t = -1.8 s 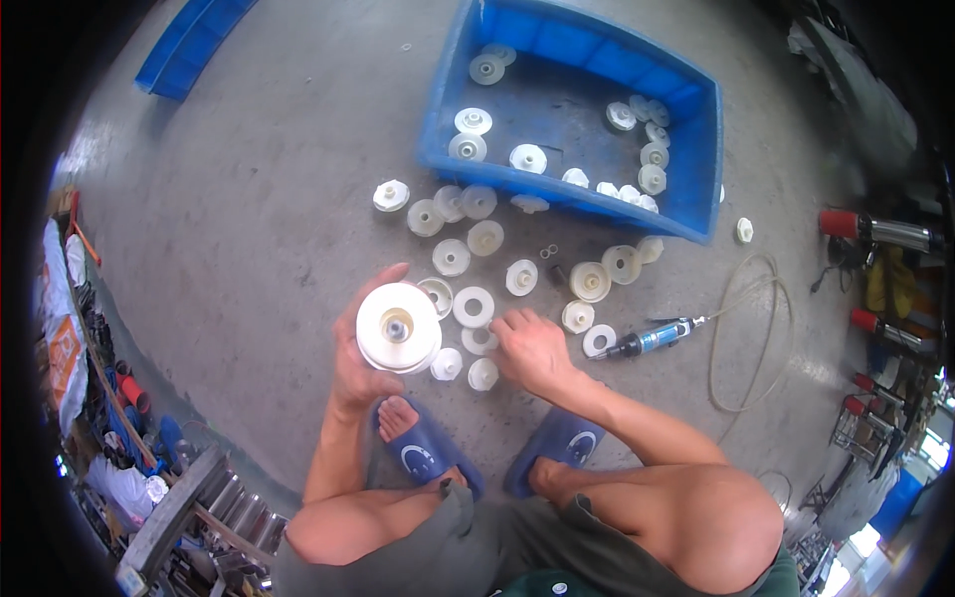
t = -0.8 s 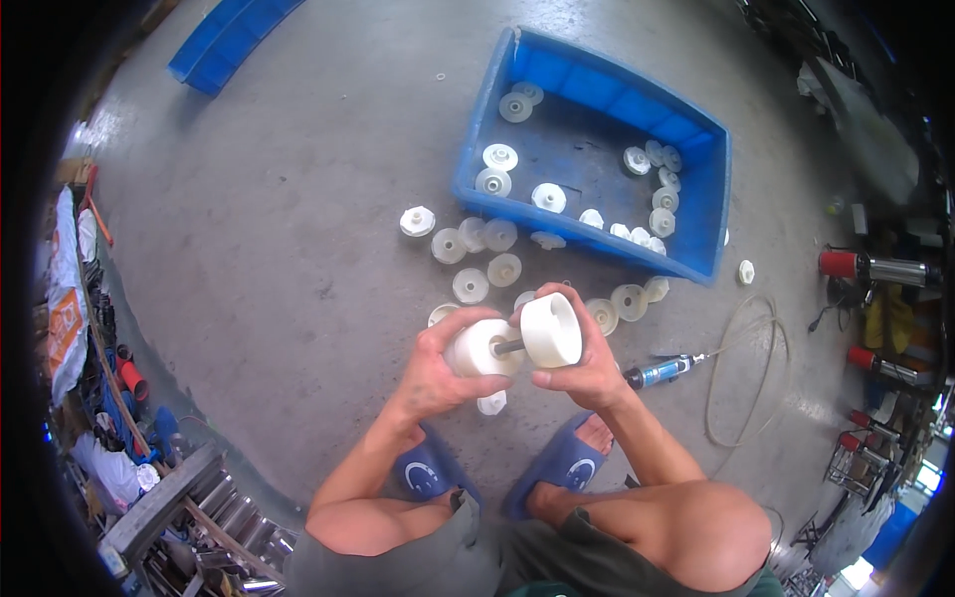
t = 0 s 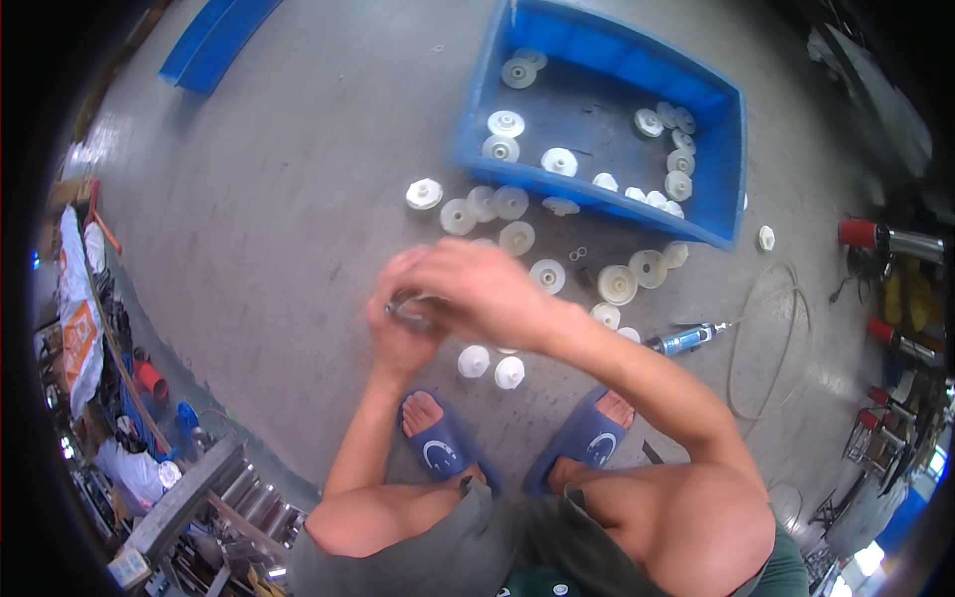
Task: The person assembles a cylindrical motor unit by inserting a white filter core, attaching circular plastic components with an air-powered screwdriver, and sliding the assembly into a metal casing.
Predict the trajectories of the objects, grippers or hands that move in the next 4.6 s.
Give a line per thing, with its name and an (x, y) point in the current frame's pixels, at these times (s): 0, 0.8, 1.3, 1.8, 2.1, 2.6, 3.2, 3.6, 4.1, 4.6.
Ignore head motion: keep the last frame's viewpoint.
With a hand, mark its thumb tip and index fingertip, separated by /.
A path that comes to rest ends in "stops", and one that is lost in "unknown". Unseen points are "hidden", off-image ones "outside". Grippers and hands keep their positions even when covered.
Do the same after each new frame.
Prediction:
white plastic stack on metal shaft: (418, 309) (428, 274) (435, 269) (429, 272) (437, 303) (409, 276) (413, 274) (420, 278) (405, 281) (418, 277)
white plastic cup housing: (425, 306) (429, 274) (435, 269) hidden hidden hidden hidden hidden hidden hidden
white plastic impeller: (648, 122) (528, 176) (432, 232) (413, 256) (429, 299) (404, 275) hidden hidden hidden hidden
flat white plastic ring: (506, 306) (506, 306) (506, 306) (506, 306) (506, 306) (494, 296) (410, 274) (420, 276) (403, 282) (415, 275)
white plastic cup housing: (618, 284) (618, 284) (618, 284) (618, 284) (618, 284) (618, 284) (618, 284) (616, 280) (728, 316) (573, 326)
left hand: (457, 305)/(423, 253) (459, 265)/(433, 246) (465, 255)/(448, 237) (462, 266)/(444, 239) (465, 275)/(444, 254) (448, 268)/(395, 241) (451, 274)/(393, 237) (458, 278)/(413, 246) (436, 277)/(401, 253) (445, 273)/(409, 247)
right hand: (430, 307)/(420, 286) (669, 127)/(656, 102) (453, 213)/(414, 208) (426, 249)/(397, 248) (452, 273)/(437, 257) (495, 294)/(506, 286) (547, 285)/(562, 275) (612, 298)/(626, 257) (677, 359)/(752, 270) (574, 348)/(583, 304)

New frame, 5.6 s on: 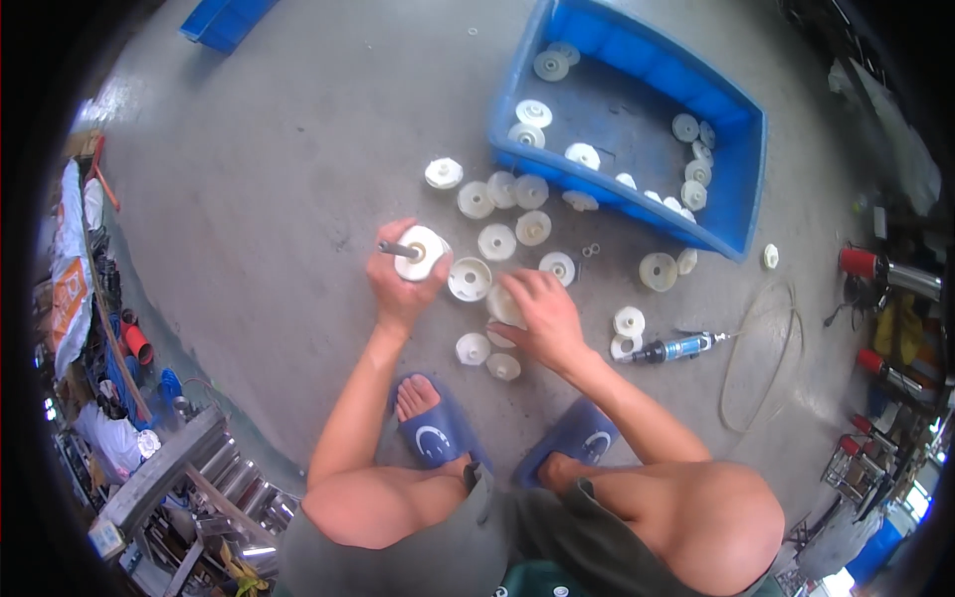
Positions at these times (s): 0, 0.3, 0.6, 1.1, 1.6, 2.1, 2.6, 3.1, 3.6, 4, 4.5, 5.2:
white plastic stack on metal shaft: (421, 254) (437, 239) (454, 249) (458, 276) (464, 297) (467, 299) (445, 280) (568, 330) (573, 335) (562, 335) (557, 328) (578, 317)
flat white plastic ring: (419, 252) (437, 239) hidden hidden hidden hidden hidden hidden hidden hidden hidden hidden
white plastic cup housing: (507, 304) (571, 262) (602, 258) (603, 280) (601, 293) (591, 273) (628, 278) (674, 279) (630, 330) (593, 329) (575, 325) (584, 314)
white plastic impeller: hidden (568, 264) hidden hidden hidden hidden hidden (592, 283) stops
white plastic impeller: (692, 194) (692, 194) (692, 194) (692, 194) (692, 194) (692, 194) (692, 194) (692, 194) (692, 194) (692, 194) (698, 179) (627, 300)
left hand: (447, 255)/(414, 220) (442, 233)/(435, 213) (523, 247)/(522, 236) (557, 293)/(542, 286) (560, 308)/(550, 302) (549, 288)/(547, 282) (543, 274)/(526, 270) (580, 322)/(572, 319) (587, 345)/(605, 318) (582, 363)/(581, 286) (582, 343)/(565, 294) (590, 332)/(584, 284)
right hand: (500, 323)/(506, 270) (545, 295)/(575, 222) (568, 302)/(593, 217) (586, 307)/(592, 248) (585, 291)/(582, 277) (592, 240)/(574, 248) (625, 245)/(620, 251) (694, 249)/(668, 249) (594, 370)/(620, 321) (581, 341)/(582, 319) (685, 187)/(705, 169) (644, 260)/(616, 265)

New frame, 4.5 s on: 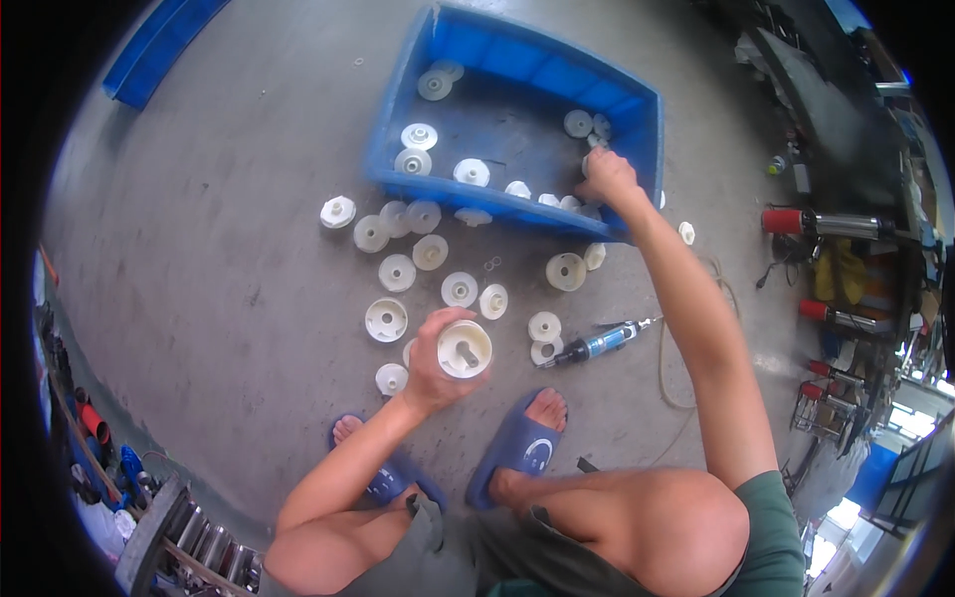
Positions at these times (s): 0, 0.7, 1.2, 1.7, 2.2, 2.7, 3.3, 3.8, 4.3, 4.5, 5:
white plastic stack on metal shaft: (463, 351) (482, 336) (472, 349) (469, 365) (450, 352) (459, 357) (453, 338) (470, 356) (470, 357) (476, 356) (480, 352)
white plastic cup housing: (464, 349) (483, 334) (474, 348) (470, 364) (450, 352) (459, 357) (453, 338) (470, 356) (470, 357) hidden hidden
white plastic impeller: (492, 300) (492, 300) (492, 300) (492, 300) (506, 302) (503, 273) stops
white plastic impeller: (591, 173) (522, 312) (498, 360) (471, 367) (449, 352) (459, 358) (453, 338) (470, 356) (470, 357) hidden hidden
flat white plastic ring: (546, 352) (546, 352) (546, 352) (546, 352) (546, 352) (546, 352) (541, 351) (545, 364) (518, 365) (474, 354) (474, 351)
white plastic cup housing: (566, 272) (566, 272) (566, 272) (566, 272) (566, 272) (566, 272) (566, 272) (566, 272) (566, 272) (566, 272) (538, 321)
left hand: (492, 360)/(462, 316) (499, 347)/(480, 303) (490, 355)/(476, 317) (491, 372)/(455, 331) (468, 362)/(449, 332) (460, 371)/(465, 344) (479, 355)/(459, 318) (487, 374)/(473, 322) (489, 374)/(471, 323) (495, 375)/(474, 321) (504, 373)/(475, 318)
right hand: (579, 183)/(597, 162) (532, 269)/(505, 279) (496, 326)/(485, 319) (508, 303)/(513, 283) (512, 316)/(519, 280) (533, 296)/(543, 280) (533, 353)/(561, 325) (532, 353)/(528, 355) (529, 327)/(523, 346) (552, 295)/(554, 300) (569, 316)/(554, 316)

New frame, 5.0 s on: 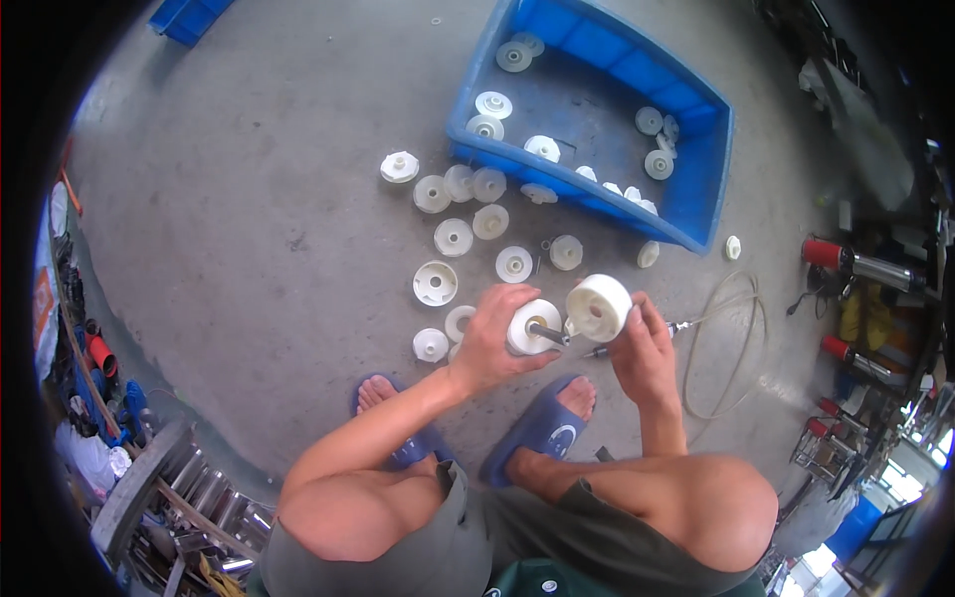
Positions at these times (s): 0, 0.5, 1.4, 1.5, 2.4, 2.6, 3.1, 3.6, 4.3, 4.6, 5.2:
white plastic stack on metal shaft: (533, 328) (536, 333) (534, 328) (536, 327) (544, 331) (533, 335) (509, 344) (523, 361) (516, 316) stops
white plastic cup housing: (597, 307) (563, 340) (541, 327) (544, 327) (551, 330) (540, 334) (510, 344) (540, 376) (517, 316) hidden hidden
white plastic impeller: (658, 164) (658, 164) (590, 335) (589, 336) (589, 347) (559, 345) (510, 345) (550, 387) (520, 316) hidden hidden
flat white plastic ring: (460, 324) (460, 324) (460, 324) (460, 324) (460, 324) (460, 324) (460, 324) (460, 324) (531, 293) (511, 321) (515, 322)
white plastic cup housing: (434, 282) (434, 282) (434, 282) (434, 282) (434, 282) (434, 282) (434, 282) (434, 282) (434, 282) (434, 282) (559, 288)
left hand: (551, 354)/(535, 294) (547, 355)/(537, 299) (550, 344)/(537, 292) (552, 343)/(540, 292) (554, 352)/(556, 303) (554, 347)/(538, 301) (538, 363)/(516, 310) (561, 415)/(570, 378) (549, 352)/(514, 280) (538, 378)/(506, 276) (545, 352)/(514, 285)
right hand: (629, 308)/(614, 305) (555, 381)/(562, 299) (605, 331)/(569, 291) (608, 329)/(570, 293) (594, 370)/(580, 325) (562, 373)/(575, 318) (460, 279)/(459, 278) (458, 315)/(453, 307) (567, 299)/(542, 267) (543, 246)/(530, 230) (561, 322)/(535, 233)

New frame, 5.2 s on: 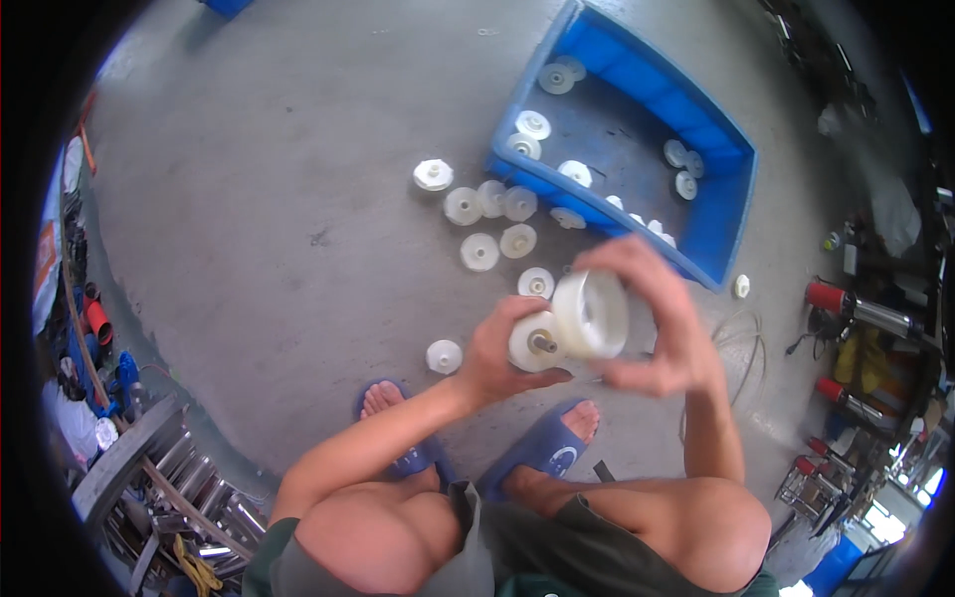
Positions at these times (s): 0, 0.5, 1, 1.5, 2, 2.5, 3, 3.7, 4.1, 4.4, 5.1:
white plastic stack on metal shaft: (536, 342) (538, 335) (554, 326) (557, 328) (532, 349) (547, 366) (542, 354) (537, 343) (538, 331) (552, 335) (531, 325)
white plastic impeller: (588, 276) (588, 276) (588, 276) (588, 276) (588, 276) (584, 278) (593, 282) (606, 286) stops
white plastic cup housing: (591, 313) (534, 333) (554, 326) (558, 327) (525, 349) (540, 366) (537, 351) (532, 343) (543, 329) (558, 331) (559, 345)
white plastic impeller: (685, 185) (686, 183) (662, 240) (591, 312) (552, 351) (569, 367) (565, 358) (557, 347) hidden hidden hidden
small metal washer: hidden hidden hidden hidden hidden hidden hidden (612, 292) (549, 348) (560, 354) hidden
left hand: (562, 374)/(541, 305) (566, 379)/(541, 288) (574, 347)/(565, 289) (582, 347)/(572, 290) (543, 390)/(557, 320) (538, 379)/(560, 362) (539, 361)/(542, 350) (535, 352)/(541, 340) (544, 362)/(550, 334) (555, 367)/(562, 336) (553, 373)/(556, 349)
right hand: (591, 348)/(577, 259) (657, 210)/(670, 182) (659, 257)/(662, 210) (599, 342)/(578, 314) (542, 396)/(534, 367) (584, 284)/(586, 265) (569, 276)/(570, 265) (615, 303)/(617, 303) (559, 370)/(561, 357) (563, 371)/(572, 351) (561, 379)/(570, 379)

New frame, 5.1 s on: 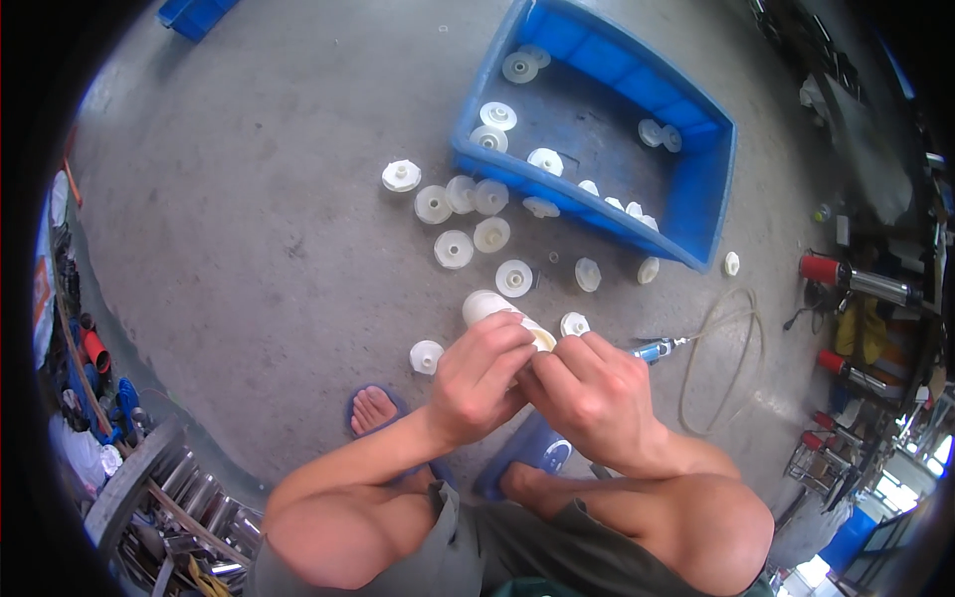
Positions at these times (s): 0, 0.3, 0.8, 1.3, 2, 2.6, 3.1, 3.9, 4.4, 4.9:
white plastic stack on metal shaft: (503, 321) (498, 325) (499, 305) (514, 311) (506, 315) (507, 311) (525, 312) (507, 325) (527, 316) hidden
white plastic cup housing: (536, 339) (517, 334) (501, 305) (552, 314) (563, 317) (571, 301) (549, 310) (507, 325) hidden hidden
white plastic impeller: hidden hidden (501, 305) (555, 315) hidden hidden hidden (507, 325) hidden hidden
dark metal coupling sleeve: hidden hidden (569, 281) (614, 292) (587, 332) (594, 316) (627, 316) (501, 329) (522, 309) hidden
blue pneumatic screwdriver: (651, 352) (651, 352) (651, 352) (651, 352) (651, 352) (651, 352) (653, 352) (656, 351) (760, 334) (755, 358)
left hand: (530, 368)/(529, 343) (529, 351)/(520, 333) (510, 314)/(512, 290) (561, 327)/(564, 303) (574, 340)/(576, 313) (596, 333)/(584, 301) (616, 338)/(605, 301) (512, 332)/(513, 313) (528, 319)/(536, 301) (561, 327)/(561, 311)
right hand: (537, 374)/(545, 373) (548, 333)/(555, 317) (569, 290)/(572, 274) (628, 287)/(612, 271) (593, 344)/(593, 322) (598, 331)/(598, 307) (622, 333)/(630, 307) (654, 335)/(638, 338) (726, 305)/(747, 275) (668, 322)/(683, 230)

